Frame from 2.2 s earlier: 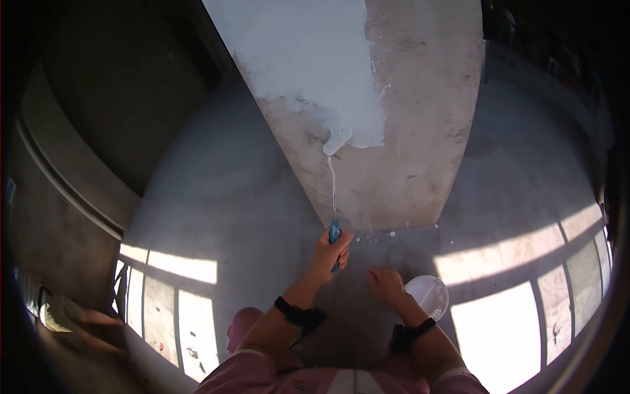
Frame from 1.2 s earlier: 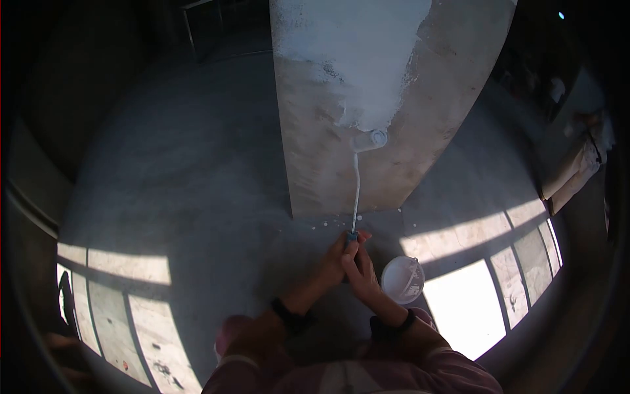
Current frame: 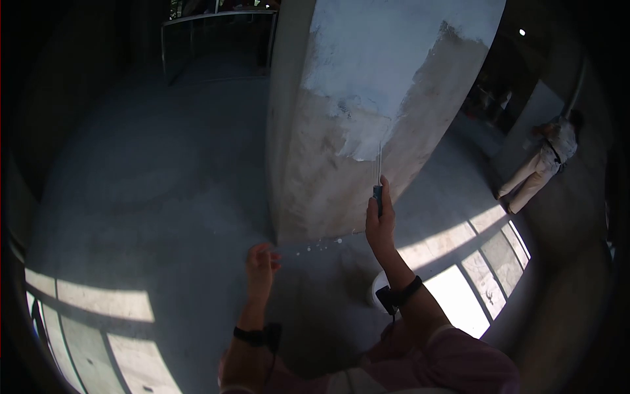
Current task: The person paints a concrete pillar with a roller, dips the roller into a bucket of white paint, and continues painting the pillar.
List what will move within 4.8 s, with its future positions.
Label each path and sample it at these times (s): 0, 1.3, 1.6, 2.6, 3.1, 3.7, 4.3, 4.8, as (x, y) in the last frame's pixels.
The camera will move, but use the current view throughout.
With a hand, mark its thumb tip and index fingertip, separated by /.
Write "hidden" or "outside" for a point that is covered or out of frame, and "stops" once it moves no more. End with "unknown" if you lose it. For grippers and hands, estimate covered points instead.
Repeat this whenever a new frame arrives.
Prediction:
paint roller with blue handle: (380, 161) (367, 171) (367, 165) (361, 86) (350, 130) (376, 195) (382, 218) (414, 250)
left hand: (267, 251)/(268, 246) (251, 254)/(245, 247) (249, 254)/(243, 248) (245, 255)/(240, 249) (238, 255)/(233, 251) (256, 260)/(250, 254) (277, 264)/(269, 258) (316, 268)/(310, 263)
right hand: (373, 200)/(383, 180) (364, 213)/(375, 189) (366, 207)/(375, 183) (364, 148)/(378, 112) (358, 187)/(368, 152) (386, 233)/(390, 208) (390, 247)/(394, 229) (423, 273)/(420, 272)

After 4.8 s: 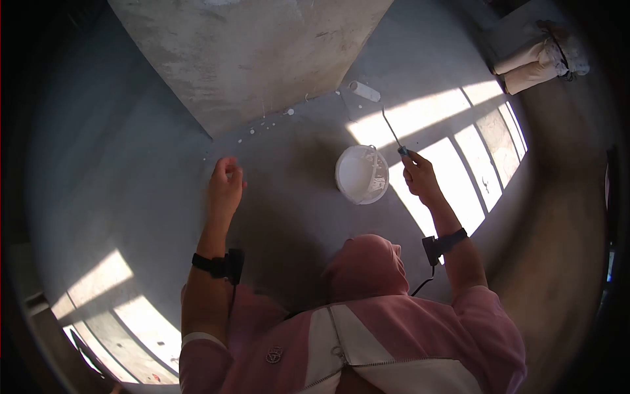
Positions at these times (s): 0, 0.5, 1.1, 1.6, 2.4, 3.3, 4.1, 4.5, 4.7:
paint roller with blue handle: (388, 122) (441, 159) (410, 142) (316, 136) (287, 151) (299, 160) (287, 114) (280, 34) (266, 54)
small white paint bucket: (361, 174) (362, 174) (312, 157) (265, 151) (263, 151) (263, 153) (245, 128) (246, 117) (247, 131)
left hand: (239, 169)/(234, 161) (383, 171)/(374, 163) (339, 145)/(331, 152) (271, 164)/(271, 162) (256, 155)/(260, 154) (251, 167)/(253, 164) (221, 112)/(228, 108) (218, 96)/(226, 92) (217, 115)/(224, 110)
right hand: (403, 159)/(399, 154) (443, 194)/(438, 190) (418, 176)/(411, 170) (353, 166)/(351, 148) (299, 161)/(307, 156) (336, 168)/(326, 179) (342, 137)/(323, 150) (314, 106)/(311, 89) (282, 116)/(287, 93)

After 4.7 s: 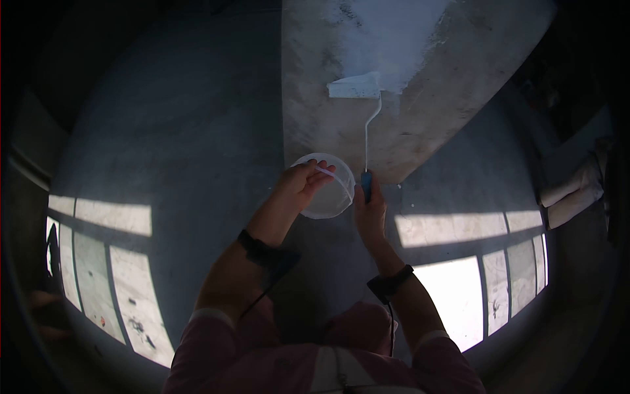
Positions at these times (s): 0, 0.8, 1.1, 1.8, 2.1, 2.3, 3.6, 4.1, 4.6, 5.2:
paint roller with blue handle: (366, 136) (362, 119) (363, 103) (353, 95) (362, 77) (353, 94) (359, 78) (334, 80) (337, 84) (363, 40)
small white paint bucket: (323, 185) (280, 220) (274, 226) (242, 231) (236, 230) (235, 230) (236, 231) (235, 230) stops
left hand: (312, 161)/(318, 161) (275, 205)/(279, 205) (268, 208)/(275, 209) (239, 212)/(245, 212) (230, 211)/(236, 211) (228, 212)/(232, 212) (223, 210)/(229, 210) (224, 209)/(230, 208) (221, 208)/(227, 206) (221, 206)/(227, 204)
right hand: (358, 187)/(368, 172) (352, 173)/(364, 156) (347, 161)/(361, 147) (335, 147)/(343, 135) (341, 134)/(350, 122) (335, 152)/(342, 141) (330, 135)/(337, 124) (305, 138)/(312, 128) (310, 144)/(317, 133) (355, 107)/(376, 85)

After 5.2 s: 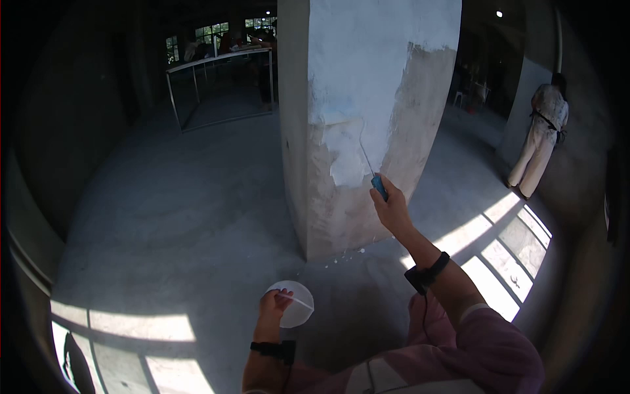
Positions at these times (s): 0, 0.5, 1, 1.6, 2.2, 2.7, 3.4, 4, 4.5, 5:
paint roller with blue handle: (365, 153) (356, 151) (352, 126) (347, 147) (345, 146) (348, 121) (345, 136) (340, 132) (343, 155) (349, 127)
right hand: (373, 188)/(377, 174) (362, 190)/(366, 176) (355, 168)/(358, 157) (349, 186)/(353, 171) (348, 186)/(348, 180) (349, 153)/(350, 155) (351, 172)/(354, 177) (341, 172)/(341, 172) (351, 188)/(347, 190) (361, 159)/(350, 158)

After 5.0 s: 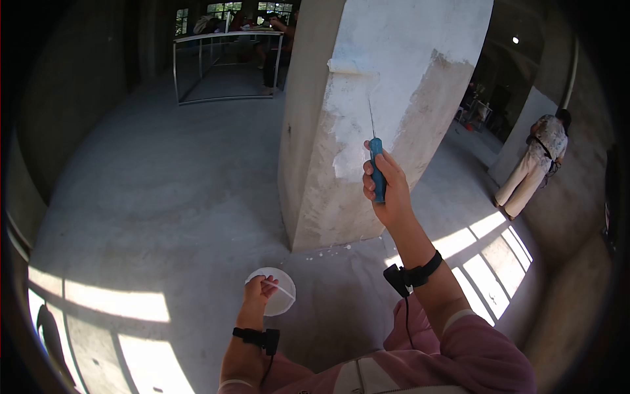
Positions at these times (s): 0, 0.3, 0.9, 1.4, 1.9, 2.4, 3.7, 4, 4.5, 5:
paint roller with blue handle: (372, 118) (392, 116) (342, 142) (341, 111) (344, 109) (327, 177) (342, 168) (342, 166) (340, 165) (348, 143)
right hand: (379, 153)/(367, 150) (398, 164)/(393, 150) (339, 176)/(335, 178) (333, 149)/(337, 158) (335, 146)/(342, 158) (320, 211)/(324, 219) (336, 200)/(341, 210) (335, 199)/(339, 209) (334, 199)/(338, 208) (340, 178)/(345, 189)

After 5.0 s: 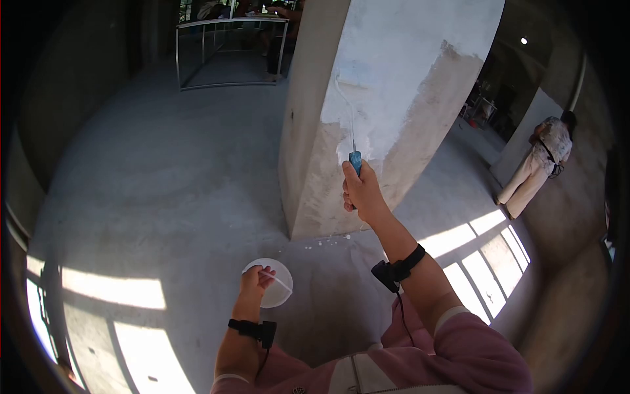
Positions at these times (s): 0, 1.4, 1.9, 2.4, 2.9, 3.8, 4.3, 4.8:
paint roller with blue handle: (353, 128) (368, 127) (365, 134) (365, 139) (370, 118) (396, 35) (398, 21) (339, 175)
left hand: (259, 266)/(262, 265) (257, 265)/(261, 263) (259, 264)/(262, 262) (262, 264)/(265, 263) (264, 264)/(268, 263) (261, 262)/(265, 261) (262, 262)/(265, 261) (278, 270)/(282, 269)
right hand: (344, 164)/(349, 175) (360, 160)/(364, 170) (359, 166)/(364, 178) (359, 169)/(364, 180) (364, 148)/(368, 161) (389, 56)/(391, 71) (391, 44)/(393, 60) (336, 207)/(339, 214)

